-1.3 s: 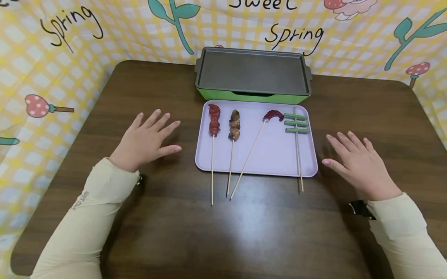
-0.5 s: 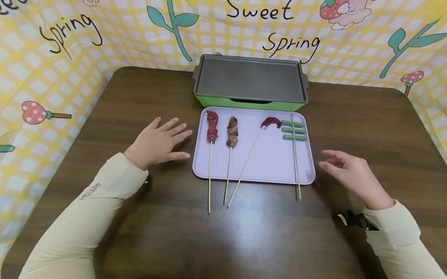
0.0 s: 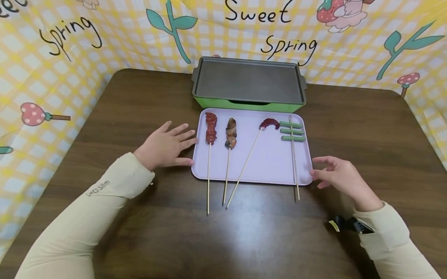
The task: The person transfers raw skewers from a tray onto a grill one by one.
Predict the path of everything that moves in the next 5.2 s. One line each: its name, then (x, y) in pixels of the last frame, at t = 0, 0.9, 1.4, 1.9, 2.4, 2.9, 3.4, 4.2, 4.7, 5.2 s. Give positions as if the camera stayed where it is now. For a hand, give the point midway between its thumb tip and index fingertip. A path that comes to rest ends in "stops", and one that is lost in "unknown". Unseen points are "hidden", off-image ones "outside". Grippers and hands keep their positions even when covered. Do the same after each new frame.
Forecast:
green bean skewer: (292, 139) (292, 139) (292, 139) (293, 140) (294, 140) (301, 137) (298, 134) (290, 116) (288, 108) (285, 100)
right hand: (302, 167) (286, 179) (285, 180) (286, 181) (288, 183) (294, 182) (294, 182) (290, 166) (285, 156) (281, 147)

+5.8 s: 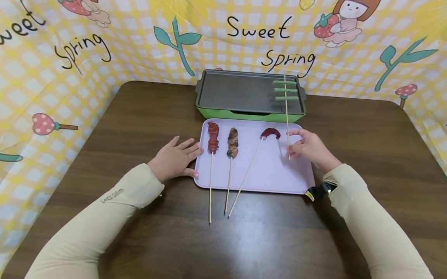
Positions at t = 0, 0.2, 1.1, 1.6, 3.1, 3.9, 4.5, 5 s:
right hand: (279, 142) (280, 139) (274, 122) (273, 121) (273, 141) (234, 186) (226, 209) (222, 210)

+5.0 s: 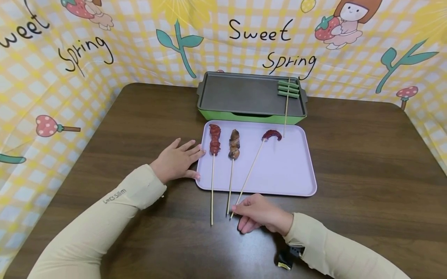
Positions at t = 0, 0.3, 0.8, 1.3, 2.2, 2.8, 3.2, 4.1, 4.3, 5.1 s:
octopus tentacle skewer: (263, 141) (263, 141) (264, 141) (263, 142) (262, 143) (245, 139) (240, 136) (243, 114) (243, 109) (258, 85)
right hand: (224, 212) (223, 211) (224, 209) (226, 211) (228, 213) (234, 222) (243, 222) (249, 200) (249, 192) (251, 158)

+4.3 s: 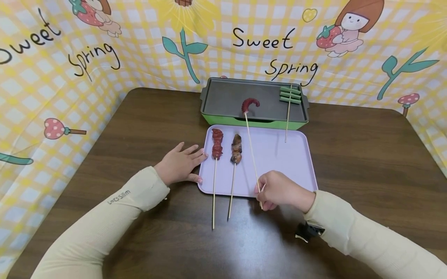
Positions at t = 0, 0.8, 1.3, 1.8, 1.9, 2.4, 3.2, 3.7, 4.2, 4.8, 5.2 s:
octopus tentacle skewer: (245, 114) (261, 90) (261, 85) (264, 89) stops
right hand: (250, 196) (253, 162) (249, 151) (250, 149) (250, 149) (251, 148) (242, 153) (225, 199) (222, 197) (226, 199) (228, 195)

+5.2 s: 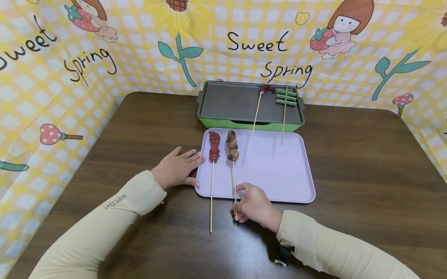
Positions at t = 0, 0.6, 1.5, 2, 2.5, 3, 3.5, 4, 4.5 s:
brown meat skewer: (233, 157) (230, 153) (232, 140) (232, 128) (235, 118) (236, 112) (240, 103) (247, 97) (244, 96)
right hand: (226, 197) (226, 195) (226, 180) (222, 169) (222, 157) (223, 148) (227, 138) (232, 130) (230, 129)

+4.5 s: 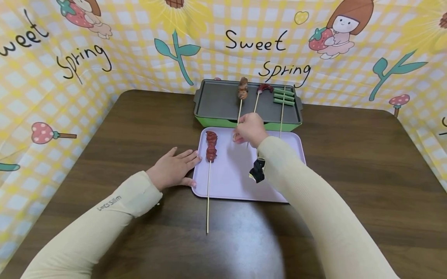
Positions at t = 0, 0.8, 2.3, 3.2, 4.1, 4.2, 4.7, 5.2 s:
right hand: (227, 129) (226, 131) (218, 156) (206, 192) (195, 214) (195, 215) (199, 213) (203, 216)

